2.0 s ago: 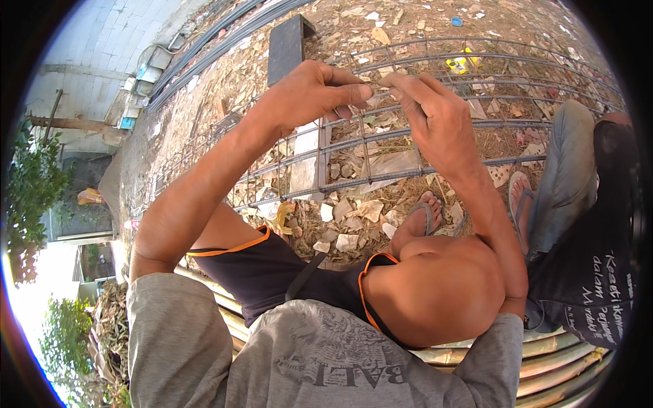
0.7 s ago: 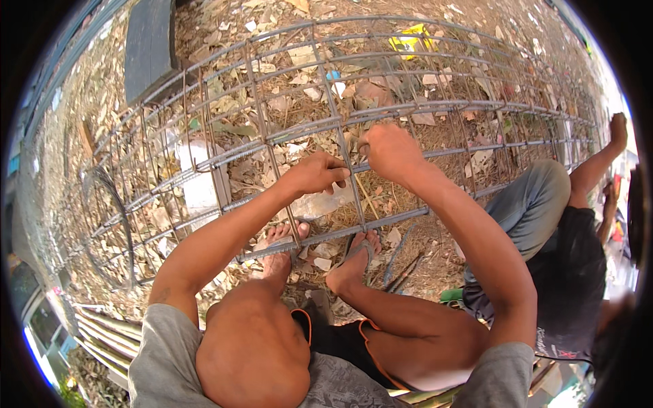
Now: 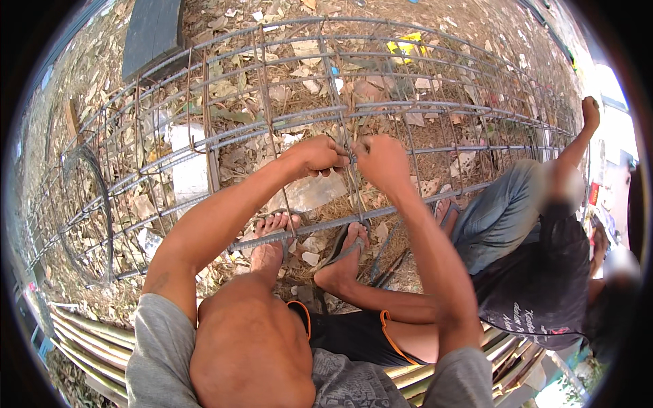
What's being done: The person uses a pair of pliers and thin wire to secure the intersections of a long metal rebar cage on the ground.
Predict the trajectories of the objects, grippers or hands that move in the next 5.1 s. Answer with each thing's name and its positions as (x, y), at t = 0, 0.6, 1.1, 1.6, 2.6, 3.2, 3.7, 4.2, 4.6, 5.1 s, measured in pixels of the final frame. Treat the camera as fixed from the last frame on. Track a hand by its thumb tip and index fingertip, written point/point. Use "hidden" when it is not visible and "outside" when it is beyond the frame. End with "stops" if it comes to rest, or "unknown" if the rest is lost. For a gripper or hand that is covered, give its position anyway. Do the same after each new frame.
short piece of thin tie wire: (352, 157) (351, 163) (347, 158) (340, 166) (334, 167) (342, 159) (348, 159) (365, 168) (355, 159) (347, 160)
left hand: (348, 161)/(347, 167) (351, 155)/(345, 167) (350, 154)/(340, 168) (347, 155)/(323, 161) (334, 156)/(328, 160) (344, 154)/(333, 151) (335, 146)/(337, 143) (372, 200)/(381, 187) (344, 173)/(342, 160) (343, 168)/(339, 163)
right hand: (358, 154)/(366, 156) (358, 163)/(363, 173) (357, 167)/(359, 166) (335, 202)/(339, 194) (330, 175)/(341, 163) (308, 182)/(312, 172) (355, 179)/(347, 175) (364, 159)/(363, 160) (369, 170)/(364, 161) (364, 170)/(365, 168)

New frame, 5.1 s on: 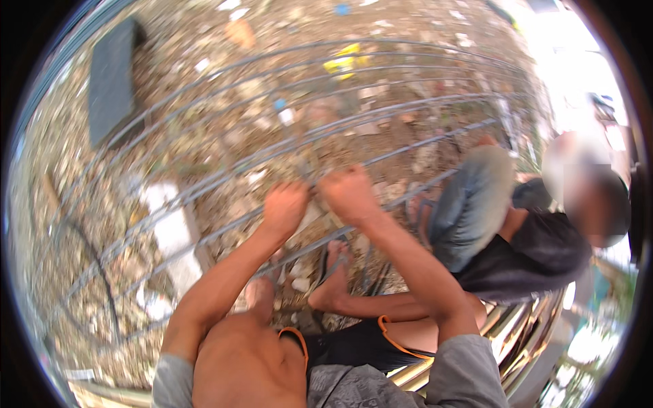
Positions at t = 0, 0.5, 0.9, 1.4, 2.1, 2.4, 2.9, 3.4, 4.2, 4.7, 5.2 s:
metal pliers: (385, 275) (385, 275) (385, 275) (392, 271) (422, 268) (390, 205) (365, 174) (360, 172) (373, 175) (374, 185) (359, 172)
blue plastic string: (371, 264) (371, 264) (371, 264) (371, 264) (409, 266) (395, 227) (391, 204) (337, 200) (319, 144) (285, 200) (233, 346)
left hand: (311, 195)/(306, 191) (308, 191)/(301, 190) (305, 192)/(297, 190) (305, 193)/(298, 190) (314, 192)/(305, 191) (312, 195)/(310, 192) (315, 194)/(315, 192) (319, 195)/(316, 191) (301, 179)/(292, 154) (226, 172)/(243, 179) (193, 388)/(186, 389)
right hand: (330, 191)/(330, 189) (414, 260)/(411, 266) (372, 311)/(362, 316) (374, 316)/(364, 317) (424, 287)/(419, 280) (399, 232)/(382, 211) (384, 187)/(355, 164) (378, 183)/(375, 166) (383, 199)/(398, 187) (387, 212)/(388, 195) (380, 192)/(393, 189)

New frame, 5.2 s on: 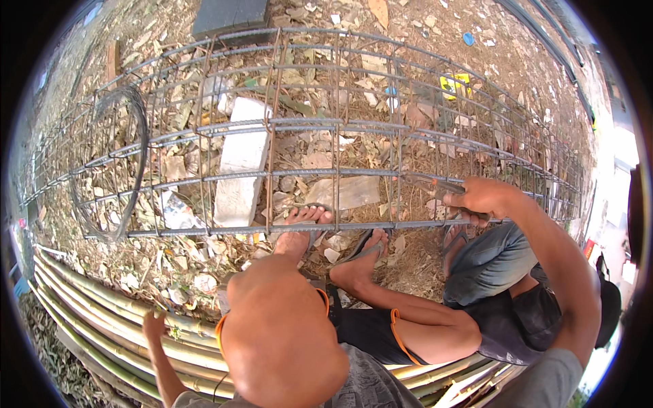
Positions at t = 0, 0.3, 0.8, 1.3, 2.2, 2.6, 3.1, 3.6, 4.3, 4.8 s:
metal pliers: (437, 185) (444, 196) (446, 197) (441, 187) (443, 192) (441, 171) (422, 177) (402, 212) (462, 306) hidden
short piece of thin tie wire: (401, 174) (401, 174) (401, 174) (401, 174) hidden hidden (441, 165) (422, 163) (455, 166) (435, 251)
blue plastic string: (250, 282) (208, 315) hidden hidden hidden hidden hidden hidden hidden hidden
left hand: (170, 305)/(163, 302) (182, 265)/(168, 257) (230, 207)/(205, 189) (227, 204)/(208, 190) (211, 192)/(208, 187) (357, 158)/(344, 93) (451, 172)/(442, 160) (425, 169)/(427, 165) (463, 193)/(464, 178) (433, 268)/(434, 257)
right hand: (454, 209)/(464, 212) (458, 222)/(458, 200) (453, 225)/(465, 219) (457, 209)/(466, 202) (440, 215)/(449, 208) (449, 203)/(450, 182) (439, 201)/(442, 202) (417, 248)/(424, 228) (446, 332)/(452, 319) (468, 291)/(467, 275)

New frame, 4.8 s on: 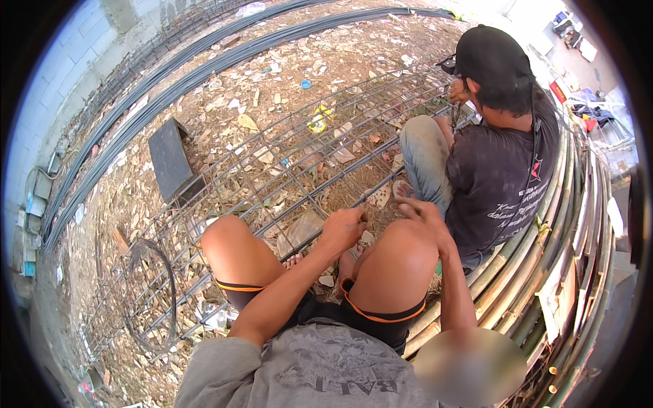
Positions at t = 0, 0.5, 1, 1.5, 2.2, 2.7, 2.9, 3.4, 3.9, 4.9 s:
short piece of thin tie wire: (367, 216) (368, 228) (360, 228) (355, 204) (361, 203) (365, 205) (362, 207) (359, 205) (359, 203) (347, 193)
left hand: (362, 223)/(358, 217) (357, 223)/(356, 225) (361, 232)/(360, 229) (352, 208)/(343, 197) (361, 199)/(359, 206) (361, 199)/(360, 207) (360, 196)/(359, 207) (360, 195)/(358, 206) (359, 195)/(356, 207) (344, 172)/(335, 183)
right hand: (398, 210)/(394, 204) (377, 230)/(378, 227) (373, 230)/(366, 223) (380, 199)/(377, 198) (367, 192)/(365, 189) (366, 204)/(369, 205) (369, 202)/(366, 206) (365, 203)/(366, 212) (364, 202)/(370, 208) (366, 205)/(369, 206)

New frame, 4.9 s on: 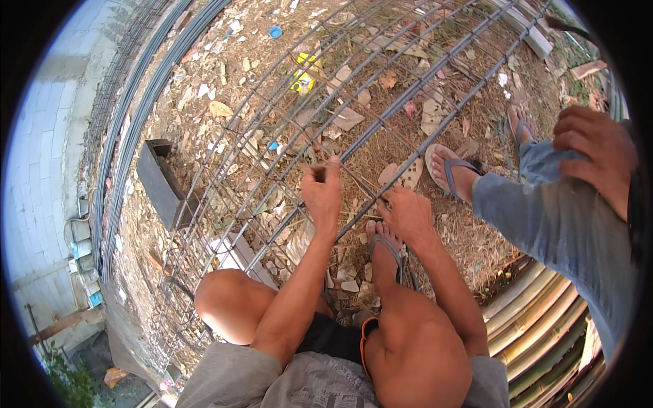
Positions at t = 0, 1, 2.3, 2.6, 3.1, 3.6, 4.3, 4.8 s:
short piece of thin tie wire: (357, 182) (353, 181) (367, 176) (372, 175) (377, 170) (375, 180) (371, 192) (380, 201)
left hand: (341, 161)/(336, 173) (320, 138)/(328, 144) (336, 138)/(345, 147) (336, 136)/(347, 143) (341, 133)/(351, 142) (342, 132)/(337, 149) (343, 161)/(332, 171) (377, 198)/(373, 204)
right hand: (382, 204)/(389, 201) (383, 204)/(386, 198) (391, 199)/(396, 195) (393, 197)/(399, 197) (393, 196)/(401, 195) (395, 196)/(401, 200) (392, 202)/(397, 204) (384, 203)/(382, 210)

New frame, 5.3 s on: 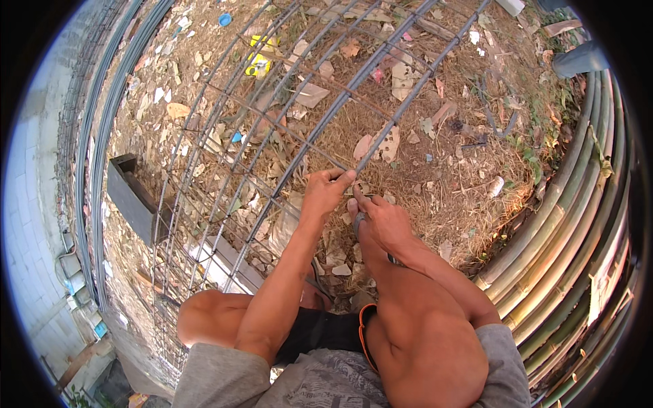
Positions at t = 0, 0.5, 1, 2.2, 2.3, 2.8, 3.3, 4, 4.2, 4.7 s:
metal pliers: (405, 236) (405, 236) (405, 236) (405, 236) (405, 236) (405, 236) (405, 236) (405, 236) (409, 236) (433, 194)
short piece of thin tie wire: (356, 186) (356, 187) (357, 190) (338, 170) (348, 174) (359, 193) (362, 179) (356, 178) stops
left hand: (354, 172)/(349, 181) (356, 173)/(352, 183) (355, 174)/(353, 179) (333, 171)/(330, 172) (339, 176)/(336, 177) (367, 211)/(367, 197) (355, 174)/(349, 182) (354, 177)/(346, 179) stops
right hand: (368, 212)/(360, 196) (356, 203)/(349, 189) (353, 200)/(360, 193) (393, 217)/(395, 217) (408, 227)/(411, 224) (365, 183)/(370, 185) (370, 178)/(371, 182) (412, 260)/(422, 235) (414, 261)/(423, 234) (456, 221)/(450, 188)

